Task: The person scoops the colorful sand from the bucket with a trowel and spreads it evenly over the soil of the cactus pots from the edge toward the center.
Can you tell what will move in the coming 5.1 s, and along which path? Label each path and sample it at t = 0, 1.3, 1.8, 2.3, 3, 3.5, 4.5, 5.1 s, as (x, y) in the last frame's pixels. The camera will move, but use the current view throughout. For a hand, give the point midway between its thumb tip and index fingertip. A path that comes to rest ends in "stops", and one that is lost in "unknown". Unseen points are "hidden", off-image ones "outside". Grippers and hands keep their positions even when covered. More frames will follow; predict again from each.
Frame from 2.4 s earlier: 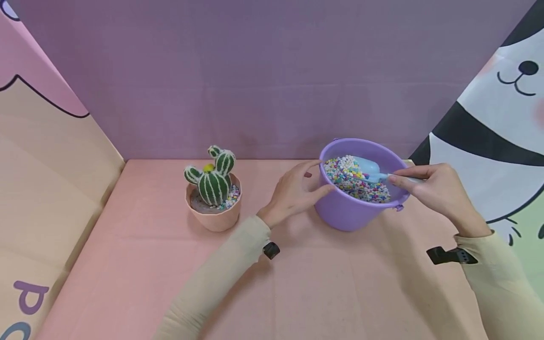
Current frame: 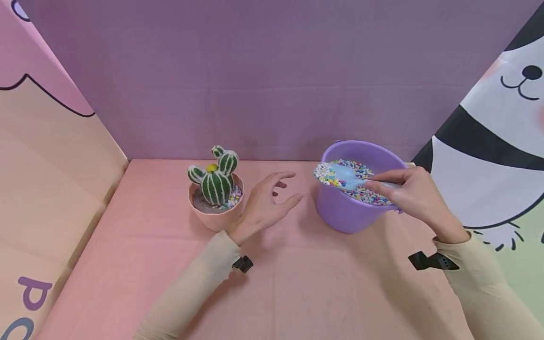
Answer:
light blue trowel: (355, 180) (330, 181) (322, 183) (311, 184) (295, 186) (287, 188) (269, 191) (265, 191)
left hand: (308, 183) (279, 188) (267, 190) (256, 192) (238, 193) (224, 191) (200, 192) (208, 196)
right hand: (374, 182) (349, 183) (341, 184) (330, 185) (316, 187) (308, 189) (289, 190) (285, 189)

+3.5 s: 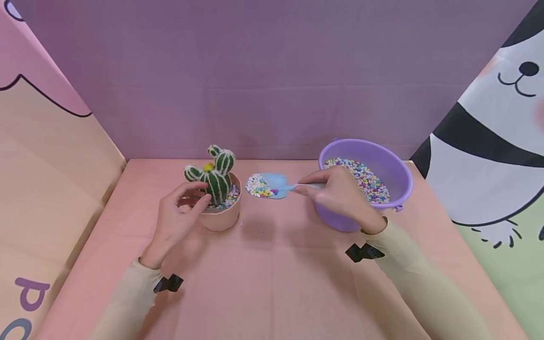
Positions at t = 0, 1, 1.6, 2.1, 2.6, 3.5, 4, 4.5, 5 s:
light blue trowel: (284, 187) (266, 190) stops
left hand: (221, 190) (197, 192) (205, 195) (207, 196) (209, 201) (209, 203) (209, 209) (210, 208) (211, 213)
right hand: (305, 188) (286, 189) (282, 188) (280, 186) stops

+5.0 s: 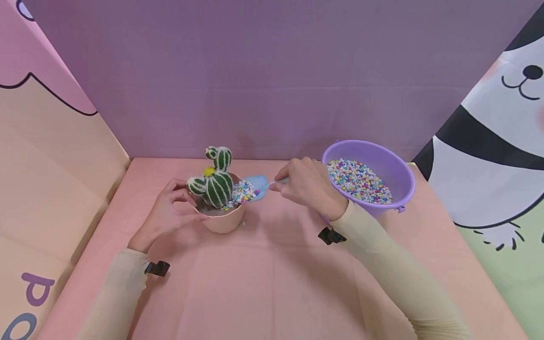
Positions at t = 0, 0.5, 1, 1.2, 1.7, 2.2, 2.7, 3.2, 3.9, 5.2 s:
right hand: (282, 183) (284, 188) (288, 187) (289, 184) (288, 183) (289, 184) (289, 186) (287, 185) (291, 187) (289, 198)

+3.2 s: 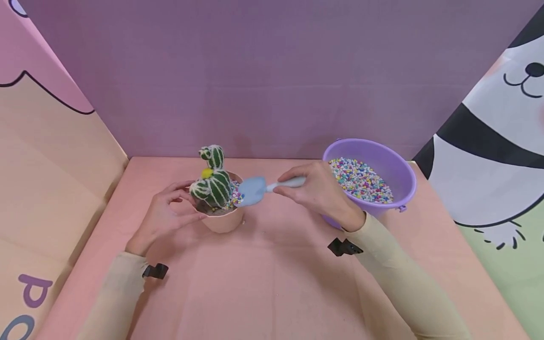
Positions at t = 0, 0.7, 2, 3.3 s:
light blue trowel: (264, 188) (266, 188) (266, 194) (289, 174)
left hand: (212, 210) (212, 210) (213, 211) (212, 180)
right hand: (287, 185) (291, 186) (289, 197) (313, 179)

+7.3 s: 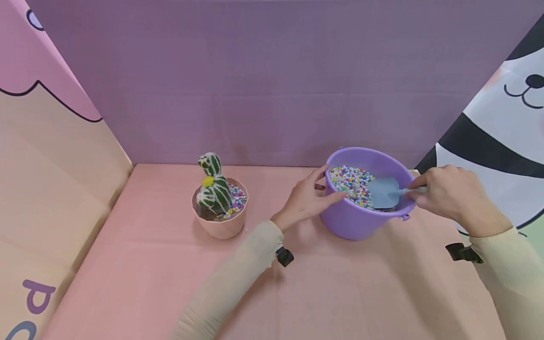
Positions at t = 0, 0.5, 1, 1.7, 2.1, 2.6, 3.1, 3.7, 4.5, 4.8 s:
light blue trowel: (394, 193) (379, 195) (376, 195) (380, 186) (383, 184) (382, 186) (384, 186) (380, 187) (369, 186) (359, 186)
left hand: (344, 177) (344, 178) (344, 178) (344, 179) (344, 179) (344, 178) (343, 178) (335, 178) (322, 177) (313, 175)
right hand: (409, 192) (392, 193) (391, 194) (401, 189) (403, 189) (404, 190) (406, 190) (403, 190) (389, 189) (380, 188)

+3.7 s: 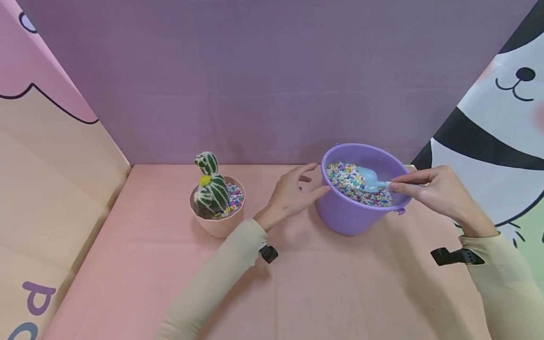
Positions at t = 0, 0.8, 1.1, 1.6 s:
light blue trowel: (376, 182) (365, 181) (354, 182) (342, 183)
left hand: (331, 175) (318, 174) (309, 172) (292, 171)
right hand: (398, 184) (384, 184) (375, 184) (362, 185)

